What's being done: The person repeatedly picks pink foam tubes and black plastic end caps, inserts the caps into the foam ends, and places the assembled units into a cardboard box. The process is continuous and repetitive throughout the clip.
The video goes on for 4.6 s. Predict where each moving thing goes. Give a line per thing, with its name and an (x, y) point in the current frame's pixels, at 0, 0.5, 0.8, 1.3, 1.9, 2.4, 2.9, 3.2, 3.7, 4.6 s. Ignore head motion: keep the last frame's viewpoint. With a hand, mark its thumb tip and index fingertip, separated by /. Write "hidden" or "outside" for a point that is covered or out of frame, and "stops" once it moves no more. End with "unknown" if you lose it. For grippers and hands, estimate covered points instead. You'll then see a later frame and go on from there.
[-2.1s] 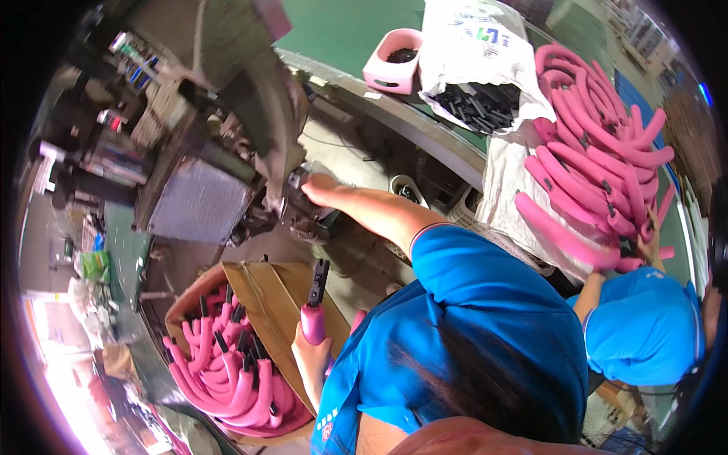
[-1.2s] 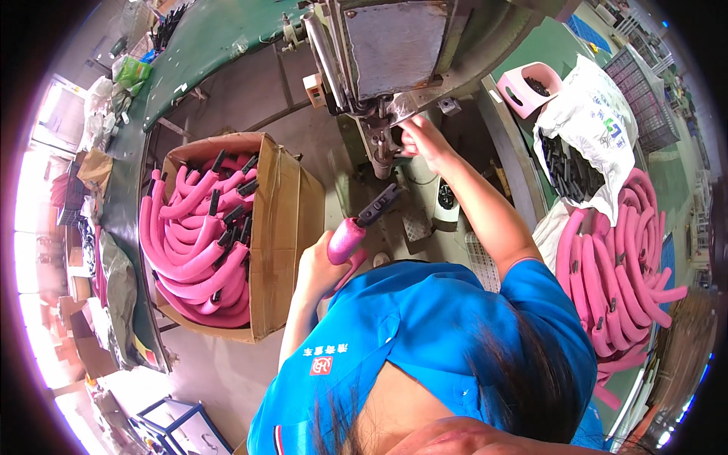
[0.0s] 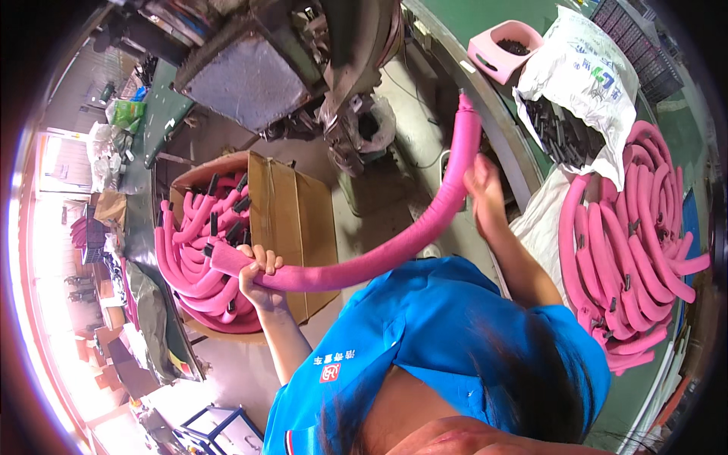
pink foam tube: (381, 259) (407, 226) (421, 235) (434, 249) (395, 263) (391, 258) (402, 257) (403, 251) (392, 263) (363, 239)
black plastic end cap: hidden hidden hidden hidden hidden hidden hidden (499, 164) (449, 198) (383, 189)
left hand: (261, 264)/(255, 252) (430, 232)/(388, 161) (438, 241)/(401, 194) (442, 260)/(427, 229) (401, 261)/(401, 242) (416, 269)/(407, 247) (413, 270)/(403, 245) (414, 265)/(406, 239) (399, 277)/(394, 253) (372, 253)/(365, 232)
right hand: (468, 176)/(464, 161) (393, 282)/(389, 265) (443, 248)/(438, 205) (417, 270)/(441, 237) (408, 263)/(414, 216) (534, 130)/(546, 125) (555, 128)/(560, 124) (522, 158)/(517, 153) (470, 181)/(473, 183) (374, 150)/(395, 169)

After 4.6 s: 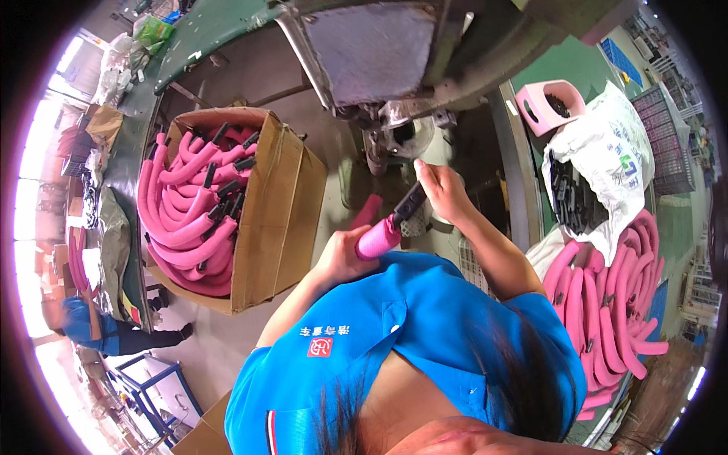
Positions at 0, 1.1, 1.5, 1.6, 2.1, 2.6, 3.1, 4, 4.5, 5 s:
pink foam tube: (375, 241) (356, 174) (355, 172) (356, 174) (312, 208) (147, 254) (178, 187) (169, 195) stops
pink foam tube: hidden hidden hidden hidden hidden hidden hidden (442, 265) (404, 261) (429, 255)
black plastic end cap: (412, 200) (398, 141) (396, 139) (397, 141) (363, 177) (186, 174) hidden hidden hidden hidden
left hand: (381, 258)/(379, 236) (360, 191)/(358, 175) (357, 193)/(356, 177) (356, 193)/(354, 177) (304, 229)/(314, 203) (167, 234)/(158, 220) (233, 180)/(216, 159) (463, 238)/(466, 209) (402, 283)/(405, 255) (424, 277)/(427, 247)
right hand: (418, 160)/(428, 185) (406, 123)/(409, 128) (406, 109)/(420, 103) (409, 111)/(416, 108) (399, 130)/(397, 129) (390, 128)/(388, 131) (513, 223)/(516, 222) (438, 262)/(446, 248) (547, 200)/(551, 199) (553, 215)/(527, 215)

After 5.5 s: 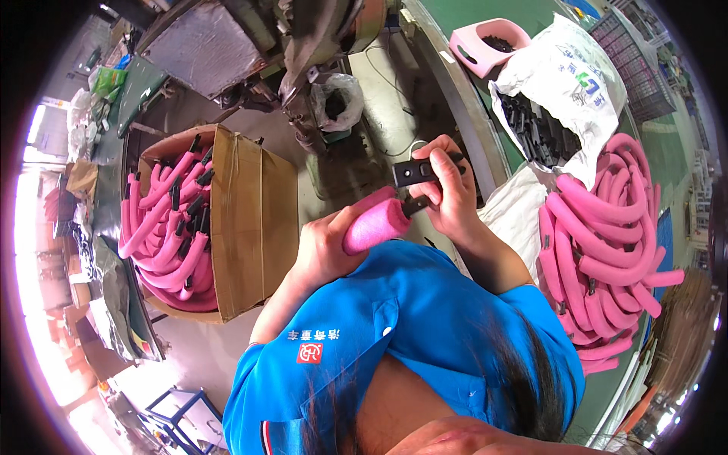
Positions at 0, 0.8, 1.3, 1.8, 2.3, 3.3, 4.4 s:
pink foam tube: (370, 227) (304, 199) (281, 150) (269, 192) (272, 184) (260, 198) (330, 252)
black plastic end cap: (423, 171) (326, 150) (302, 111) (317, 111) (333, 110) (292, 147) (380, 260)
left hand: (360, 242)/(361, 215) (308, 218)/(298, 199) (289, 167)/(276, 151) (286, 175)/(286, 155) (287, 173)/(284, 156) (267, 212)/(258, 199) (349, 271)/(343, 254)
right hand: (441, 149)/(425, 159) (326, 130)/(327, 141) (303, 86)/(307, 72) (311, 87)/(318, 99) (339, 102)/(343, 104) (304, 106)/(309, 108) (363, 229)/(369, 250)

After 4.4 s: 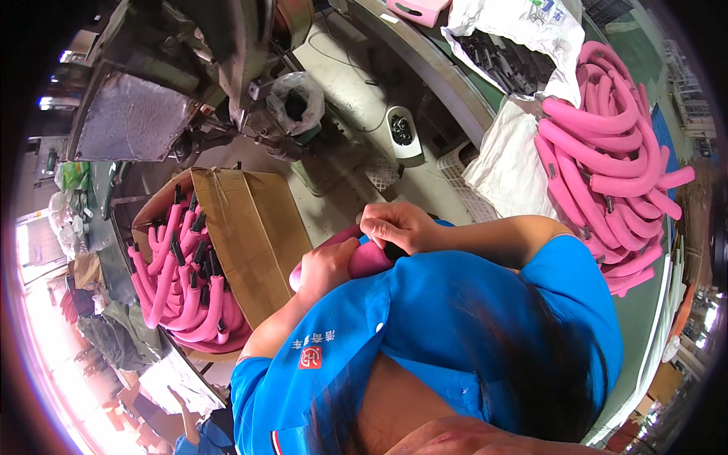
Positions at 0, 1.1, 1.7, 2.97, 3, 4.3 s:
pink foam tube: (341, 256) (418, 193) (387, 229) (375, 252) (372, 253) (267, 206)
black plastic end cap: (392, 247) hidden (435, 113) (333, 144) (327, 145) hidden
black plastic end cap: hidden hidden hidden (417, 158) (414, 155) (274, 132)
left hand: (367, 267)/(355, 252) (469, 140)/(444, 78) (377, 189)/(344, 162) (408, 266)/(415, 241) (408, 265)/(415, 241) (280, 191)/(272, 167)
right hand: (365, 224)/(378, 241) (396, 256)/(394, 239) (447, 108)/(445, 97) (426, 184)/(409, 184) (424, 186)/(408, 185) (261, 87)/(264, 83)

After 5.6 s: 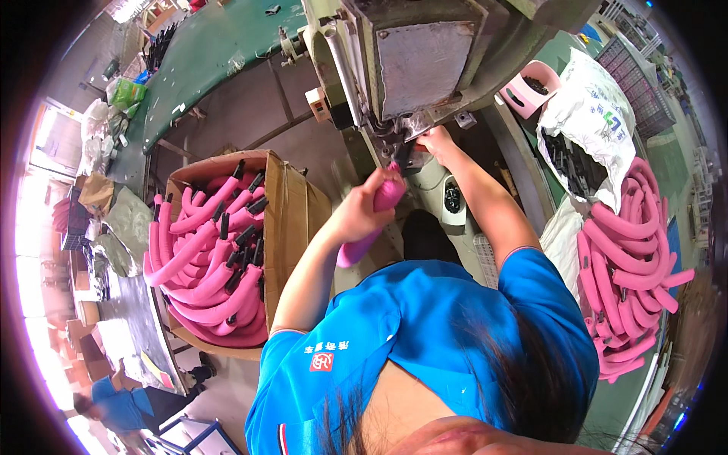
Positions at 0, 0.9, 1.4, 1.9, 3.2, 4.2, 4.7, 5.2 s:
pink foam tube: (366, 227) (384, 246) (445, 240) (425, 264) (387, 270) (460, 266) (270, 336) (182, 314)
black plastic end cap: (405, 152) (402, 197) (439, 193) (424, 217) (383, 212) (430, 197) (171, 284) (211, 246)
left hand: (390, 215)/(395, 186) (391, 269)/(377, 211) (432, 262)/(420, 223) (421, 281)/(410, 247) (396, 279)/(378, 246) (458, 280)/(413, 239) (236, 327)/(202, 304) (215, 269)/(201, 258)
right hand: (411, 134)/(408, 133) (403, 143)/(397, 147) (439, 225)/(445, 212) (406, 146)/(404, 146) (395, 139)/(395, 146) (442, 265)/(444, 220) (469, 199)/(466, 197) (454, 199)/(451, 197)

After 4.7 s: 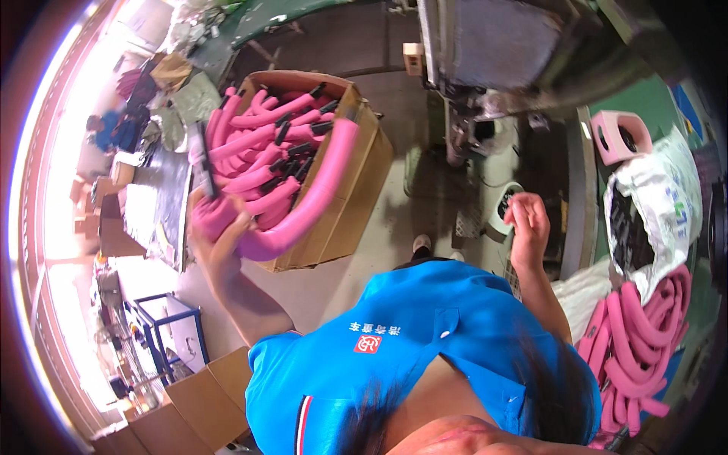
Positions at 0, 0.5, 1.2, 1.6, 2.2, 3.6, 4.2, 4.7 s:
pink foam tube: (273, 243) (207, 200) (243, 228) stops
pink foam tube: (651, 337) (651, 337) (655, 333) (679, 308) (547, 271) (490, 236) (474, 125) (431, 139)
black plastic end cap: (204, 162) (260, 149) hidden hidden hidden hidden hidden hidden
black plastic end cap: hidden hidden hidden hidden hidden (508, 208) (460, 121) (469, 133)
left hand: (245, 220)/(224, 190) (255, 171)/(247, 156) (351, 198)/(349, 163) (471, 230)/(492, 200) (473, 286)/(483, 274) (463, 241)/(460, 224) (441, 152)/(441, 135) (430, 175)/(429, 141)
right hand: (515, 203)/(512, 200) (500, 196)/(498, 194) (624, 274)/(630, 273) (664, 288)/(673, 299) (614, 246)/(617, 244) (518, 200)/(516, 182) (475, 107)/(475, 99) (480, 112)/(478, 119)

